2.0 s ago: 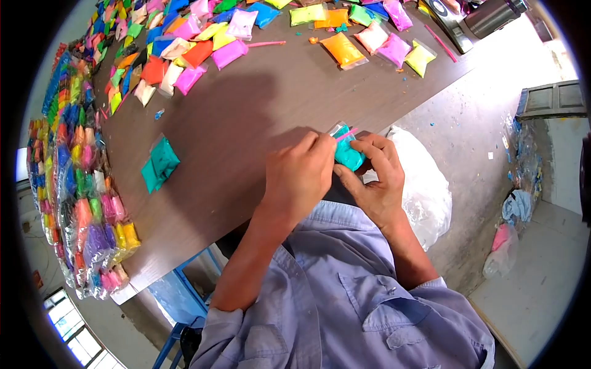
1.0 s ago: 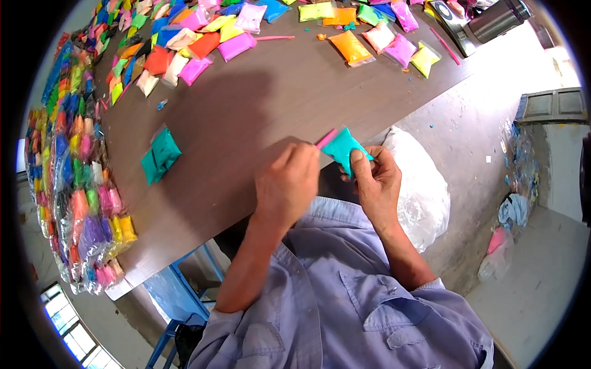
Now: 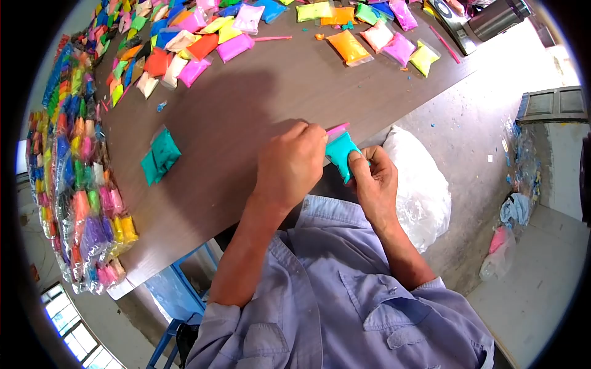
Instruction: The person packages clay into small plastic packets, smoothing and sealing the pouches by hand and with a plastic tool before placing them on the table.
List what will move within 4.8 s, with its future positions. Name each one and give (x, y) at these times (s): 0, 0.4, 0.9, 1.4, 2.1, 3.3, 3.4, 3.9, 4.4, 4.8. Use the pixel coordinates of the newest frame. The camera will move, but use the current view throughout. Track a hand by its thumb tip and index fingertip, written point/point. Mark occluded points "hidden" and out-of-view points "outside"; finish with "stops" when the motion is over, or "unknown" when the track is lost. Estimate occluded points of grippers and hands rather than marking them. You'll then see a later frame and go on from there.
teal clay packet: (343, 153) (343, 153) (342, 153) (342, 149) (333, 152) (316, 173) (315, 176) (286, 181) (283, 190) (275, 179)
pink plastic clay knife: (329, 133) (319, 142) (312, 146) (315, 149) (328, 165) (219, 182) (207, 192) (179, 210) stops
left hand: (320, 138)/(319, 139) (315, 150)/(315, 150) (305, 155)/(306, 154) (304, 159)/(305, 157) (319, 176)/(319, 175) (212, 192)/(210, 191) (201, 202)/(199, 199) (222, 208)/(210, 194) (274, 184)/(273, 185) (265, 161)/(270, 162)
right hand: (353, 153)/(354, 163) (356, 153)/(356, 162) (356, 150)/(353, 163) (354, 149)/(351, 163) (348, 158)/(340, 166) (324, 182)/(321, 188) (322, 184)/(319, 178) (293, 186)/(287, 164) (289, 178)/(287, 177) (278, 163)/(280, 164)

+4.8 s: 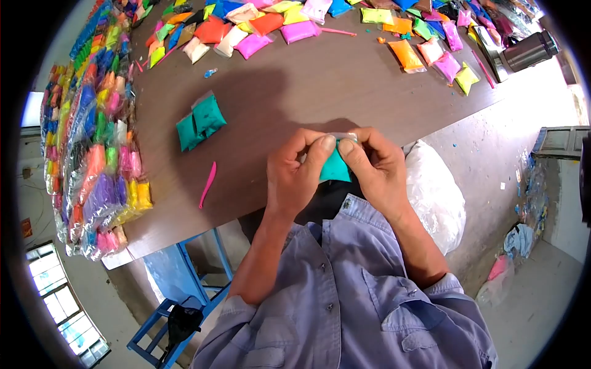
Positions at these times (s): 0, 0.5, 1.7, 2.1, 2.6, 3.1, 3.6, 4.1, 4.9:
teal clay packet: (335, 161) (333, 131) (358, 97) (357, 95) (355, 101) (356, 99) (344, 96) (348, 89) (361, 68)
left hand: (330, 141)/(331, 143) (326, 123)/(324, 134) (356, 83)/(350, 88) (359, 85)/(354, 85) (358, 79)/(351, 88) (361, 75)/(355, 91) (332, 73)/(331, 84) (343, 79)/(332, 95) (349, 75)/(343, 79)
right hand: (344, 145)/(342, 147) (339, 116)/(337, 113) (372, 89)/(366, 90) (365, 95)/(367, 93) (365, 89)/(365, 87) (367, 89)/(365, 91) (356, 92)/(363, 91) (361, 86)/(366, 95) (367, 76)/(362, 75)

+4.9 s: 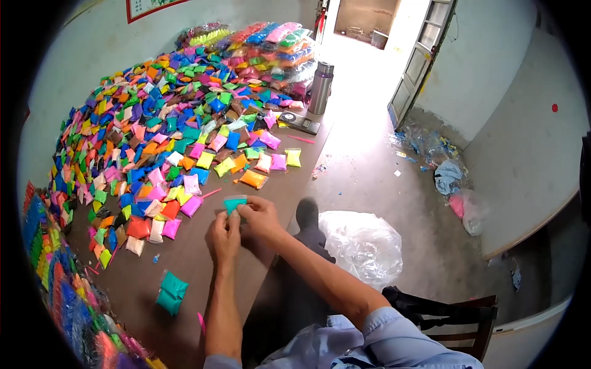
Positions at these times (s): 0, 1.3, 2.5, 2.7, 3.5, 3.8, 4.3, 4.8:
teal clay packet: (235, 206) (243, 222) (247, 217) (246, 216) (249, 214) (246, 218) (245, 224) (244, 224)
left hand: (231, 214)/(231, 218) (238, 215)/(239, 221) (241, 213)/(241, 223) (241, 215)/(241, 222) (244, 216)/(244, 217) (240, 216)/(240, 219) (239, 215)/(239, 218) (236, 213)/(240, 216)
right hand: (240, 208)/(238, 209) (248, 216)/(246, 215) (249, 213)/(246, 210) (250, 213)/(246, 209) (251, 213)/(248, 207) (248, 215)/(245, 210) stops

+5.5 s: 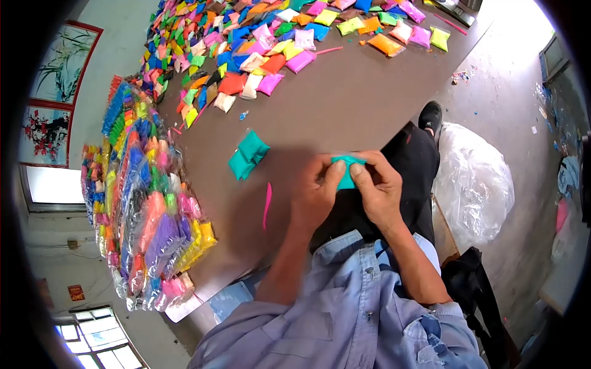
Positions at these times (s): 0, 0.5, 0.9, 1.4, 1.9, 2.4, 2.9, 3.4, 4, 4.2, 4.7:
teal clay packet: (347, 173) (343, 183) (348, 185) (351, 179) (355, 176) (354, 180) (352, 186) (347, 190) (355, 166) (362, 146) (365, 144)
pink plastic clay knife: (267, 205) (267, 205) (267, 205) (267, 205) (267, 205) (267, 205) (267, 205) (267, 205) (267, 204) (267, 204) (276, 187)
left hand: (340, 164)/(340, 164) (341, 183)/(340, 177) (347, 188)/(345, 181) (351, 190)/(345, 182) (356, 189)/(349, 176) (352, 190)/(347, 176) (348, 180)/(346, 176) (341, 179)/(338, 177) (278, 187)/(271, 184) (264, 201)/(259, 200) (277, 192)/(272, 192)
right hand: (353, 167)/(351, 159) (348, 180)/(345, 173) (354, 178)/(348, 172) (357, 176)/(351, 168) (361, 173)/(356, 165) (361, 176)/(355, 168) (355, 181)/(352, 173) (353, 183)/(351, 177) (361, 161)/(365, 151) (365, 141)/(377, 125) (369, 169)/(377, 153)

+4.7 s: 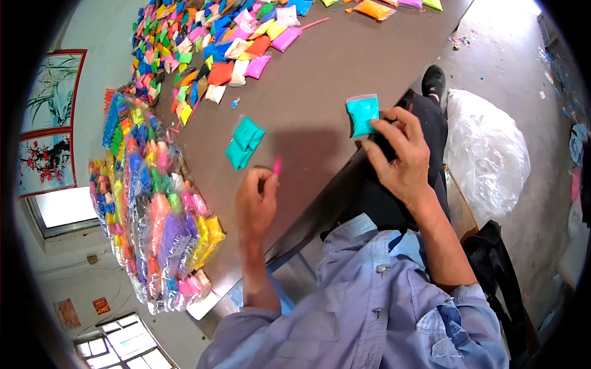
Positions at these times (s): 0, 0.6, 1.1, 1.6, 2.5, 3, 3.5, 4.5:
pink plastic clay knife: (275, 173) (345, 106) (359, 114) (375, 105) (348, 103) (344, 124) (333, 120) (348, 123)
left hand: (275, 178)/(271, 179) (336, 108)/(334, 105) (349, 116)/(349, 113) (361, 105)/(361, 103) (339, 105)/(336, 106) (338, 130)/(335, 129) (328, 127)/(325, 128) (340, 134)/(336, 135)
right hand: (371, 143)/(377, 124) (376, 140)/(368, 129) (376, 135)/(374, 128) (378, 136)/(378, 128) (386, 135)/(384, 122) (372, 131)/(371, 111) (364, 130)/(371, 114) (362, 128)/(371, 117)

